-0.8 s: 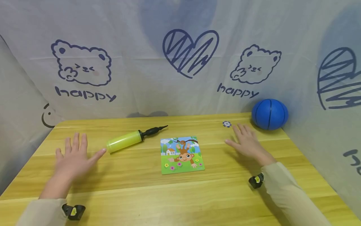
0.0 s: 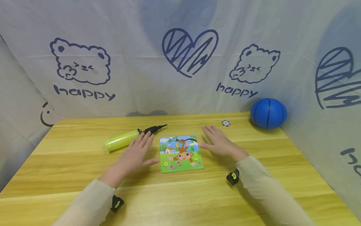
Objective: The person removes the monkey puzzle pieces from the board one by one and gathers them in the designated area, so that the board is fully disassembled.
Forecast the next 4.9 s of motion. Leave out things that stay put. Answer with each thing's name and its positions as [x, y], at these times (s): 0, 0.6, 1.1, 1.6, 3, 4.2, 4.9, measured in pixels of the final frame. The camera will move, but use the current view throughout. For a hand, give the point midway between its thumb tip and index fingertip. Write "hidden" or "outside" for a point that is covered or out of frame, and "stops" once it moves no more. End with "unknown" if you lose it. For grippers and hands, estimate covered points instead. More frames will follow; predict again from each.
monkey puzzle board: [180, 154] [181, 154] [180, 159] [179, 170] [180, 176] stops
puzzle piece with cloud and treetop: [168, 144] [168, 144] [168, 144] [168, 144] [168, 144] [165, 163] [166, 161]
left hand: [156, 145] [165, 154] [164, 159] [162, 170] unknown

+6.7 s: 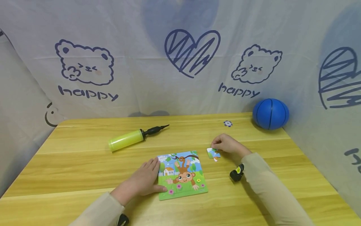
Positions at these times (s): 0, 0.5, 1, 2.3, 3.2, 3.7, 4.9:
puzzle piece with branch and monkey tail: [180, 161] [180, 161] [180, 161] [179, 161] [181, 159] [207, 147] [234, 151]
right hand: [209, 146] [208, 145] [190, 149] [172, 161] [180, 151] [204, 140] [229, 145]

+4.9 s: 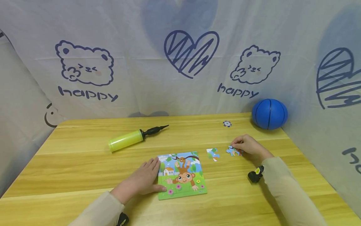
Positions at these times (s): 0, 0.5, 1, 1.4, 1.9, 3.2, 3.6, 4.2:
puzzle piece with branch end and sky: [193, 160] [193, 160] [193, 160] [193, 160] [193, 160] [193, 160] [193, 158] [203, 155]
right hand: [228, 145] [228, 145] [219, 142] [207, 147] [191, 159] [185, 158] [186, 156] [202, 148]

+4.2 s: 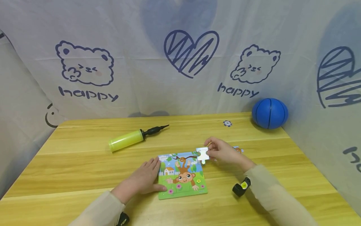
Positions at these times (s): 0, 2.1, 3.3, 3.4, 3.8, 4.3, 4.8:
puzzle piece with branch end and sky: [203, 154] [258, 150] stops
right hand: [203, 148] [254, 143] [197, 148] [191, 152] [176, 163] [170, 169] [171, 169]

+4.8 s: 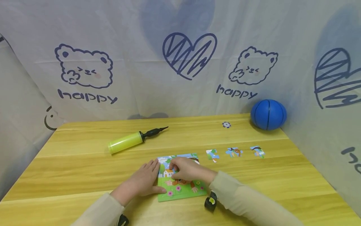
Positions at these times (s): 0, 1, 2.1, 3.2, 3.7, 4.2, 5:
puzzle piece with house and fence: [168, 175] [170, 174] [218, 172] [222, 176] stops
right hand: [170, 171] [172, 165] [215, 163] [217, 166] [201, 166] [183, 168] [178, 169]

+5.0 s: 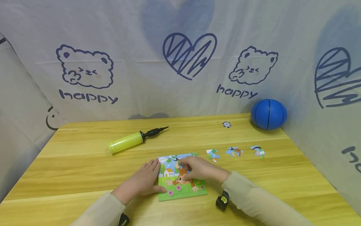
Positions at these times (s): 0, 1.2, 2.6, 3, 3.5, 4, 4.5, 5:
puzzle piece with monkey face: [182, 175] [182, 173] [207, 163] [231, 165] [245, 170] [246, 171] stops
right hand: [178, 168] [179, 166] [206, 156] [230, 156] [242, 162] [241, 164] [237, 160] [209, 162]

